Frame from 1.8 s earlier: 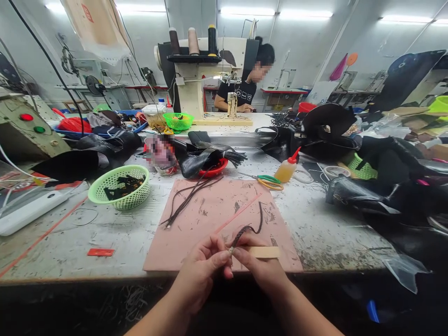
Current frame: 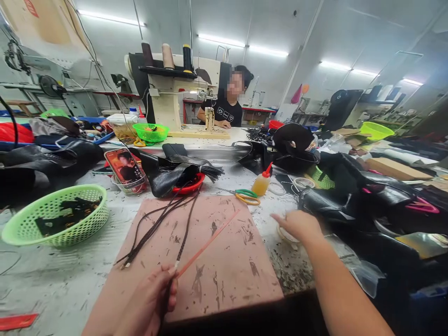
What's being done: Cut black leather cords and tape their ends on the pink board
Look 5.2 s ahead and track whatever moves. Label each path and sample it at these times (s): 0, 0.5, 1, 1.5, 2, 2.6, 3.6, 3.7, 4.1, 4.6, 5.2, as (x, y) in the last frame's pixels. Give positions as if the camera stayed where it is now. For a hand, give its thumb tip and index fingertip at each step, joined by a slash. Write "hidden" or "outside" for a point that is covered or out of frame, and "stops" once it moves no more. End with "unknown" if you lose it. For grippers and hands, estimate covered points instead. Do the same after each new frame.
yellow and green handled scissors: (242, 195) (237, 200) (128, 306) (110, 313) (122, 297) (230, 214) (242, 206) (242, 206) (244, 207) (245, 207) (250, 200)
long black leather cord: (181, 252) (124, 266) (110, 278) (103, 281) (91, 332) (189, 264) (201, 258) (201, 258) (207, 258) (208, 256) (181, 254)
left hand: (178, 266)/(173, 271) (132, 270)/(125, 280) (113, 278)/(113, 286) (106, 280)/(107, 287) (114, 296)/(116, 292) (153, 318)/(156, 317) (169, 302)/(163, 312) (166, 304)/(162, 315) (161, 315)/(161, 324) (163, 312)/(160, 317) (175, 275)/(170, 272)
right hand: (272, 214)/(282, 224) (245, 204)/(241, 192) (158, 309)/(160, 298) (143, 311)/(143, 308) (143, 305)/(141, 278) (225, 224)/(226, 207) (243, 209)/(240, 197) (242, 209)/(240, 198) (244, 211)/(243, 201) (242, 208)/(242, 198) (260, 208)/(262, 206)

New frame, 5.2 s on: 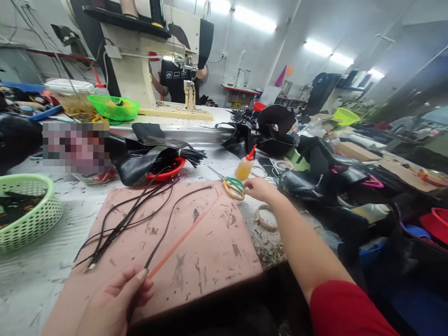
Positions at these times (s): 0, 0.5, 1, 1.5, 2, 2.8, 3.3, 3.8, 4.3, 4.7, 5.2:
masking tape roll: (267, 218) (240, 231) (204, 269) (216, 270) (205, 274) (209, 277) (211, 276) (208, 278) (210, 274) (248, 228) (263, 222)
long black leather cord: (155, 249) (166, 249) (172, 255) (167, 265) (172, 263) (170, 264) (185, 278) (183, 274) (189, 267) (159, 252) (83, 275)
left hand: (149, 274)/(143, 270) (166, 270)/(162, 267) (174, 281)/(171, 285) (167, 280)/(167, 283) (167, 283)/(166, 291) (165, 290)/(164, 296) (171, 301)/(165, 306) (173, 308)/(186, 289) (174, 295)/(172, 313) (144, 280)/(138, 295) (85, 283)/(83, 288)
right hand: (242, 193)/(244, 192) (235, 229)/(242, 231) (181, 274)/(179, 281) (178, 277)/(182, 273) (172, 290)/(182, 278) (170, 289)/(172, 278) (171, 298)/(177, 293) (174, 305)/(170, 304) (173, 292)/(174, 299) (227, 222)/(221, 220) (252, 194)/(256, 198)

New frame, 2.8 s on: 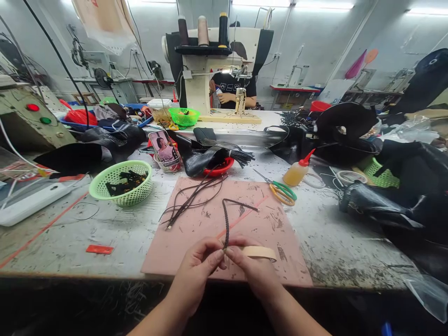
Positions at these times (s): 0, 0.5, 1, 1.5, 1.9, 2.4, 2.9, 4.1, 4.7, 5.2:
masking tape roll: (259, 253) (263, 252) (264, 249) (260, 251) (298, 227) (315, 228) hidden (313, 229) (313, 229) hidden
yellow and green handled scissors: (279, 190) (279, 190) (279, 190) (279, 190) (279, 190) (279, 190) hidden (168, 259) (201, 254) (277, 187)
long black leather cord: (227, 233) (240, 246) (240, 242) (241, 241) (215, 225) (169, 225) (160, 232) (140, 260) (201, 258) (224, 234)
left hand: (225, 250)/(223, 254) (231, 256)/(225, 260) (234, 261)/(240, 255) (230, 256)/(227, 270) (205, 241)/(201, 249) (171, 230)/(169, 233) (161, 234)/(163, 239) (147, 235)/(151, 239) (207, 260)/(203, 263) unknown
right hand: (227, 251)/(227, 245) (230, 256)/(232, 256) (236, 259)/(230, 259) (228, 255)/(228, 261) (273, 218)/(265, 215) (303, 197)/(307, 202) unknown

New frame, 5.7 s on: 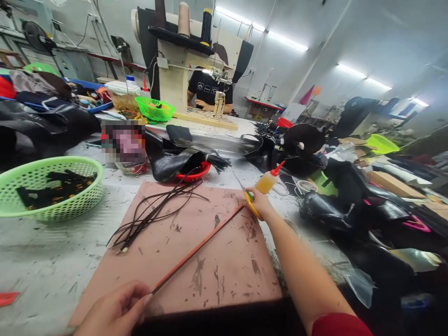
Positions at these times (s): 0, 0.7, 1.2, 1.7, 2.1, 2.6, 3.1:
masking tape roll: hidden hidden hidden (296, 233) (274, 260) (262, 287) (260, 288)
yellow and green handled scissors: (249, 200) (252, 206) (251, 189) (255, 190) stops
long black leather cord: (199, 247) (209, 246) (187, 244) (196, 241) (229, 252) (221, 255) (221, 254)
right hand: (247, 203)/(245, 191) (249, 207)/(249, 195) (245, 191)/(247, 181) (278, 224)/(288, 224) (257, 259)/(260, 260) (225, 272)/(222, 272) (224, 276)/(228, 264)

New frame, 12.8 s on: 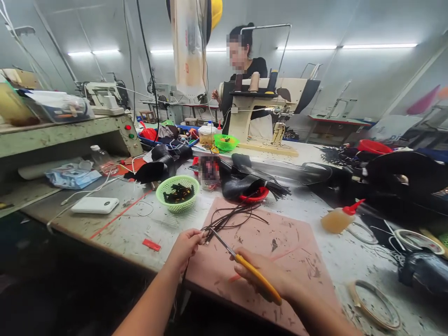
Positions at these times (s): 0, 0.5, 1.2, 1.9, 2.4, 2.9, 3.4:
yellow and green handled scissors: (245, 264) (236, 268) (237, 259) (317, 231) (315, 231) (320, 232) (327, 239)
long black leather cord: (200, 237) (197, 239) (190, 261) (264, 258) (270, 255) (266, 259) (272, 260)
left hand: (204, 234)/(203, 238) (203, 235)/(202, 239) (207, 241)/(207, 241) (239, 277)/(231, 277) (248, 272)/(240, 277) (238, 279)/(231, 284) (232, 282)/(232, 288)
right hand: (234, 268)/(232, 264) (222, 273)/(221, 264) (224, 268)/(222, 249) (315, 233)/(309, 218) (314, 233)/(310, 219) (316, 236)/(312, 222) (317, 240)/(317, 226)

